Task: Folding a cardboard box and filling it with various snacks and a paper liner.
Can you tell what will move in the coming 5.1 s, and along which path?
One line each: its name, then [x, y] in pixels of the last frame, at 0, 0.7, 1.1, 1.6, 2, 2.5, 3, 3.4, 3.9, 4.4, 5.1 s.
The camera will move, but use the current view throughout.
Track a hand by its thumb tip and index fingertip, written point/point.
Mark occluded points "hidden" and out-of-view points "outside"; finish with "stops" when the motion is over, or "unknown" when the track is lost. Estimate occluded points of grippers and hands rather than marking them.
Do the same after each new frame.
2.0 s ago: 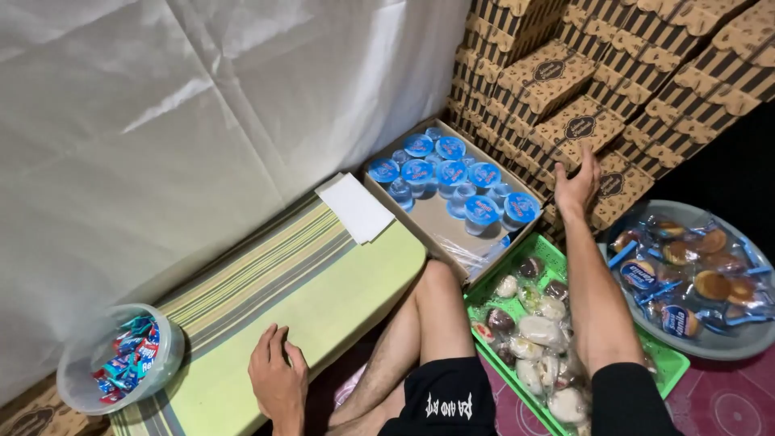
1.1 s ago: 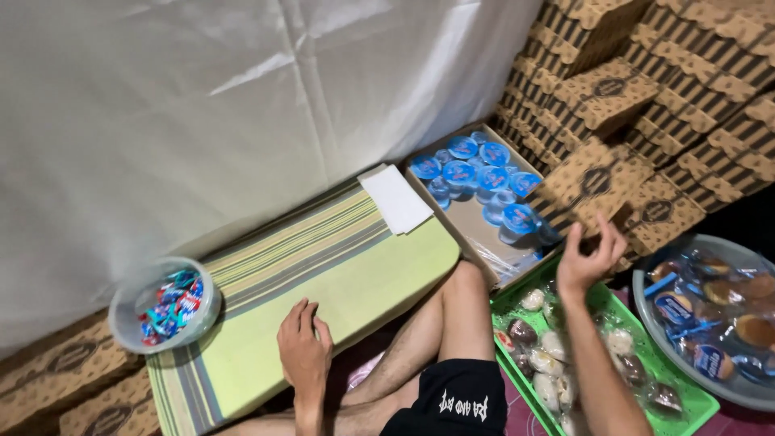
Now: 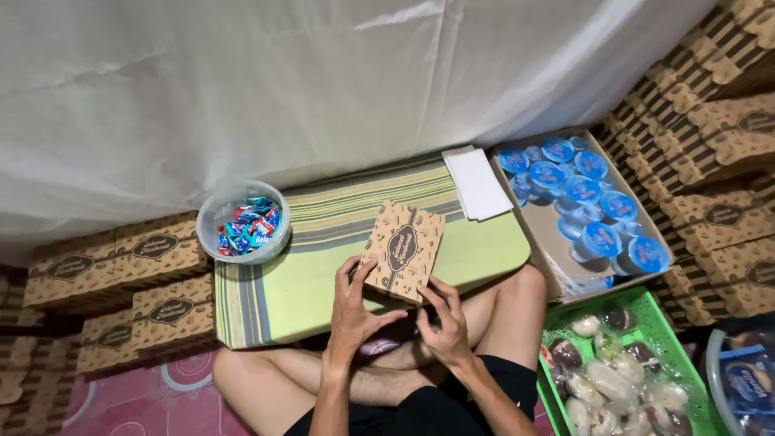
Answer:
brown patterned cardboard snack box: [403, 251] [384, 271] [382, 273] [375, 252] [376, 251] [378, 252] [374, 256] [375, 254] [374, 253] [376, 256] [362, 254]
left hand: [408, 318]/[375, 261] [356, 325]/[358, 265] [338, 277]/[342, 248] [336, 239]/[309, 218] [355, 246]/[364, 224] [373, 244]/[381, 236] [363, 244]/[380, 237] [369, 242]/[379, 238] [369, 243]/[376, 231] [369, 320]/[347, 273] unknown
right hand: [421, 309]/[418, 286] [422, 308]/[444, 262] [421, 310]/[431, 275] [417, 307]/[426, 271] [417, 307]/[426, 272] [434, 297]/[437, 257] [394, 243]/[385, 229] [397, 234]/[382, 232] [395, 245]/[377, 227] [424, 272]/[425, 251] [482, 227]/[483, 201]

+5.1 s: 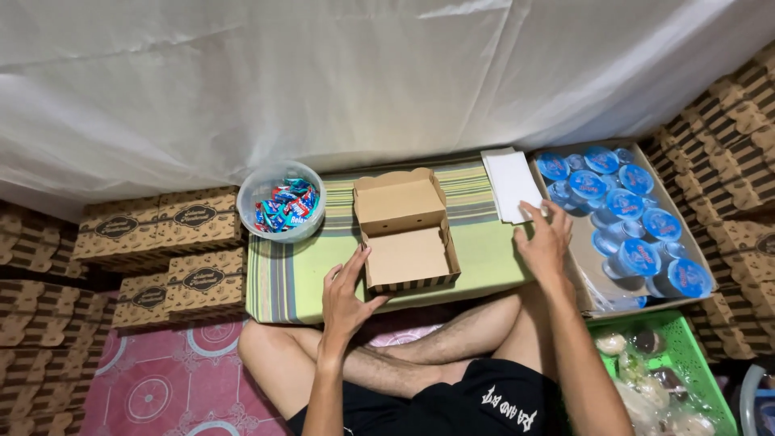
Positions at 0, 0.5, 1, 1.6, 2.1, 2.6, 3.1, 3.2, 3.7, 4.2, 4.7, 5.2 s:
brown patterned cardboard snack box: [397, 241] [382, 231] stops
white paper liner: [513, 185] [513, 185] [516, 194] [474, 243] [404, 272] [404, 286] [411, 259] [410, 249] [398, 237] [401, 251] [403, 250] [403, 257]
right hand: [514, 227]/[518, 202] [528, 227]/[533, 212] [541, 222]/[541, 216] [500, 245]/[505, 239] [458, 285]/[456, 279] [424, 312]/[428, 284] [449, 258]/[448, 249] [447, 247]/[448, 238] [427, 216]/[421, 210] [423, 229]/[415, 227] [419, 227]/[412, 213] [418, 279]/[428, 277]

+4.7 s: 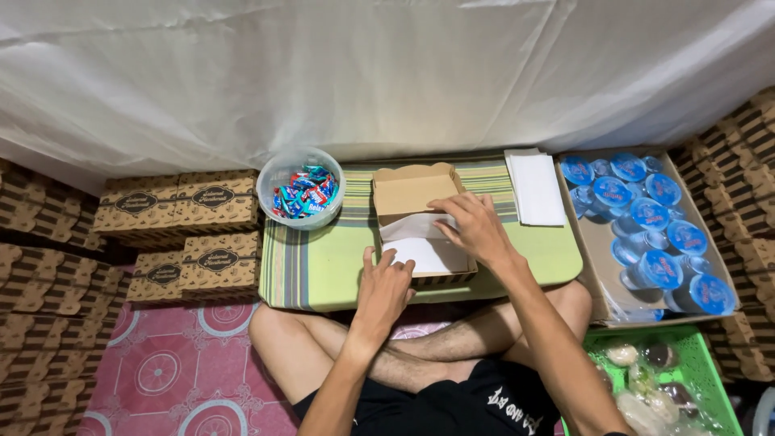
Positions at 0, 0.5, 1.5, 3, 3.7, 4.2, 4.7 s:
left hand: [410, 292]/[408, 269] [405, 288]/[406, 273] [412, 291]/[410, 273] [389, 243]/[399, 236] [388, 245]/[398, 237] [387, 247]/[395, 240] [397, 244]/[404, 239]
right hand: [438, 221]/[432, 207] [434, 274]/[443, 272] [444, 279]/[452, 275] [450, 236]/[444, 234] [421, 253]/[418, 234] [434, 247]/[445, 228] [442, 235]/[444, 229]

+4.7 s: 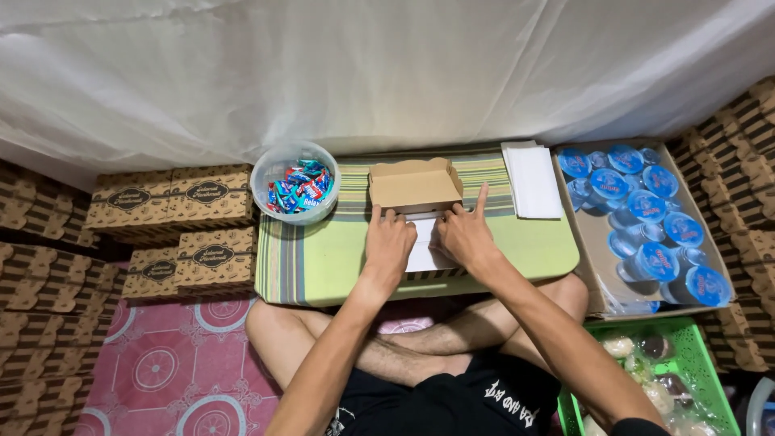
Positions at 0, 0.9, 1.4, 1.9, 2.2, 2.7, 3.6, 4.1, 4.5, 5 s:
clear water cup with blue lid: [651, 264] [651, 264] [651, 264] [651, 264] [651, 264] [653, 262] [555, 267] [425, 282] [422, 286] [453, 274]
left hand: [395, 237]/[403, 233] [386, 245]/[396, 234] [370, 232]/[373, 221] [373, 246]/[371, 240] [375, 246]/[372, 238] [375, 247]/[372, 236] [368, 256]/[369, 247] [432, 300]/[415, 261] [419, 298]/[423, 268] [437, 305]/[426, 262]
right hand: [441, 229]/[443, 222] [450, 245]/[435, 226] [475, 231]/[473, 218] [484, 237]/[478, 228] [589, 236]/[598, 218] [630, 268]/[664, 252] [581, 248]/[562, 227] [448, 301]/[459, 253] [438, 306]/[445, 267] [460, 286]/[443, 276]

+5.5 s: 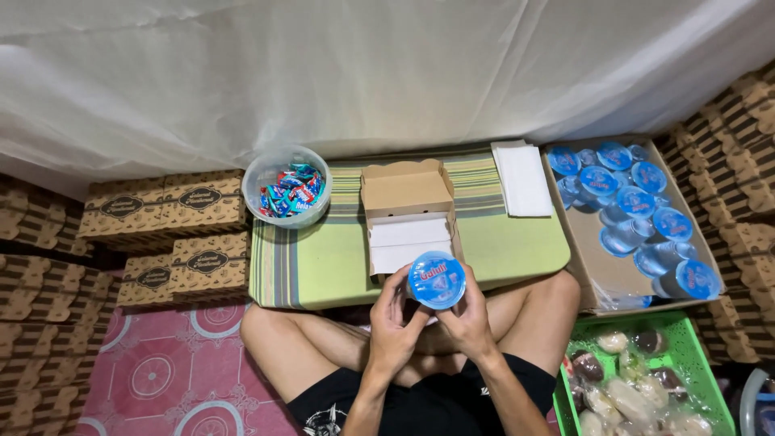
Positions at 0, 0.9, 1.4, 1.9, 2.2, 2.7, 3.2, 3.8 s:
clear water cup with blue lid: [436, 283] [426, 286] [430, 290] [419, 272] [402, 249] [395, 251] stops
left hand: [432, 309]/[413, 266] [428, 302]/[407, 269] [427, 297]/[404, 254] [420, 274]/[396, 240] [396, 225]/[398, 210] [385, 227]/[385, 230] stops
right hand: [433, 305]/[441, 262] [437, 291]/[444, 249] [449, 286]/[445, 245] [434, 256]/[431, 229] [419, 227]/[416, 219] [403, 230]/[400, 225] stops

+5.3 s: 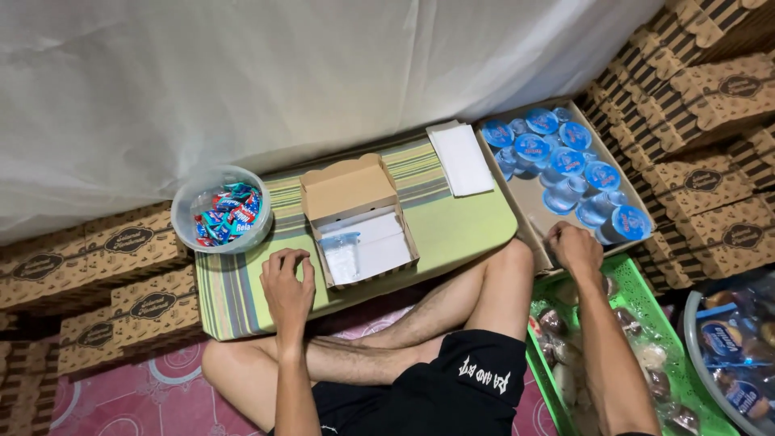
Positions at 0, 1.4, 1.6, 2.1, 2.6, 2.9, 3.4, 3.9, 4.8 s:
thin wrapped straw: hidden [555, 217] [561, 225] [543, 211] [354, 220] [343, 231] [348, 228] [344, 232] hidden
right hand: [554, 239]/[550, 239] [565, 228]/[563, 220] [560, 230]/[562, 221] [549, 213]/[545, 209] [391, 221]/[376, 215] [365, 220]/[366, 226] [373, 221]/[376, 227] [402, 214]/[387, 210] [516, 237]/[519, 228]

